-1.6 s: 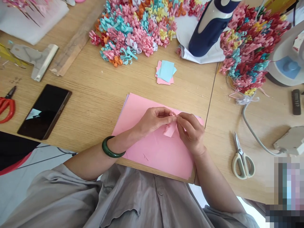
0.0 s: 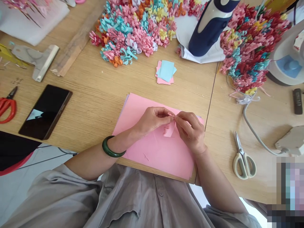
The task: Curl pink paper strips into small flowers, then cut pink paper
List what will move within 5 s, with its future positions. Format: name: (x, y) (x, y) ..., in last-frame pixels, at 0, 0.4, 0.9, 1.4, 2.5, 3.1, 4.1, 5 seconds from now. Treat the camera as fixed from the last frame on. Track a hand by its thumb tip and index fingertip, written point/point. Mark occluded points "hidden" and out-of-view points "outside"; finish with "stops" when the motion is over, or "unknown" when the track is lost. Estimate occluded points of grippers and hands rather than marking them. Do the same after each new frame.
left hand: (176, 118)/(173, 118) (175, 116)/(173, 119) (173, 115)/(172, 114) (174, 119)/(176, 111) (173, 117)/(176, 109) stops
right hand: (178, 121)/(172, 120) (180, 117)/(178, 116) (177, 116)/(176, 120) stops

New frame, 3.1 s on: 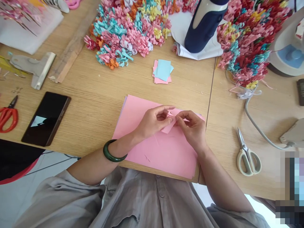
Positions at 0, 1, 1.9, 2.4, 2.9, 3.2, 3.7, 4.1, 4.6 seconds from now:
left hand: (173, 119)/(175, 108) (172, 116)/(174, 107) (173, 118)/(174, 106) (172, 115)/(172, 106) (171, 117)/(173, 106) (173, 118)/(173, 105) (173, 119)/(174, 107) (172, 117)/(173, 106) (170, 111)/(173, 105)

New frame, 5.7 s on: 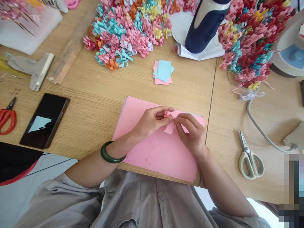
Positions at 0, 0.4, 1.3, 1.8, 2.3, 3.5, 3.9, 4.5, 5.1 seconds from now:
small fringed pink paper piece: (170, 124) (169, 122) (169, 123) (170, 122) (171, 121) (180, 114) stops
left hand: (175, 120)/(175, 111) (175, 119)/(174, 108) (173, 121)/(176, 110) (175, 118)/(175, 110) (173, 120)/(177, 111) (158, 134)/(166, 124) (153, 150)/(150, 130) stops
right hand: (177, 122)/(174, 122) (177, 118)/(175, 121) (175, 121)/(176, 122) (178, 122)/(174, 123) (177, 120)/(175, 121) (184, 109)/(186, 113) (181, 107)/(185, 112) (183, 108)/(186, 113) (183, 110)/(185, 113)

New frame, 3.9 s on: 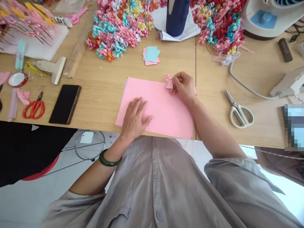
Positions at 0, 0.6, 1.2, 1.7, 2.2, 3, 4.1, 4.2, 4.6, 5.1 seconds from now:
small fringed pink paper piece: (169, 82) (169, 82) (168, 82) (167, 83) (170, 79) (167, 74) (167, 77) (168, 77) (167, 80) (163, 80)
left hand: (153, 117)/(147, 101) (153, 116)/(147, 101) (153, 115)/(148, 101) (152, 116)/(147, 98) (154, 132)/(154, 108) (149, 129)/(153, 110) (152, 124)/(156, 111) (153, 123)/(157, 111) (159, 80)/(160, 72) (166, 78)/(167, 76)
right hand: (169, 75)/(174, 80) (171, 76)/(174, 80) (170, 75)/(174, 80) (168, 76)/(173, 80) (172, 72)/(175, 78) (169, 68)/(172, 74) (169, 70)/(172, 76) (169, 70)/(172, 77) (170, 72)/(172, 78) (168, 76)/(169, 81)

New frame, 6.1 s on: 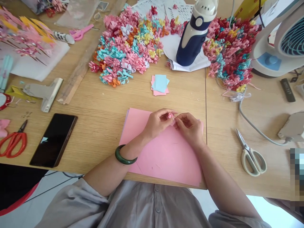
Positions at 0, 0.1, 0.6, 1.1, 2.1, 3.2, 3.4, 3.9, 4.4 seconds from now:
left hand: (174, 118)/(177, 114) (173, 118)/(175, 115) (174, 119)/(176, 117) (176, 123)/(178, 108) (174, 120)/(176, 110) (175, 120)/(177, 110) (177, 121)/(177, 112) (174, 120)/(176, 113) (174, 122)/(174, 121)

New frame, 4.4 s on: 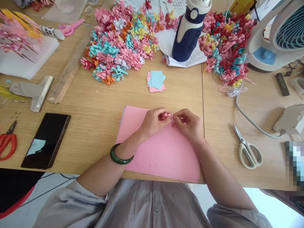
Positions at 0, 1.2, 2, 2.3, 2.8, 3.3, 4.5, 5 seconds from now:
left hand: (171, 118)/(171, 117) (168, 114)/(169, 112) (170, 112)/(171, 103) (171, 115)/(173, 110) (171, 117)/(173, 108) (171, 116)/(173, 110) (171, 116)/(175, 112) (171, 118)/(172, 108)
right hand: (173, 117)/(174, 118) (174, 113)/(176, 116) (177, 112)/(179, 115) (176, 113)/(177, 116) (173, 115)/(174, 117) (173, 118)/(172, 119) stops

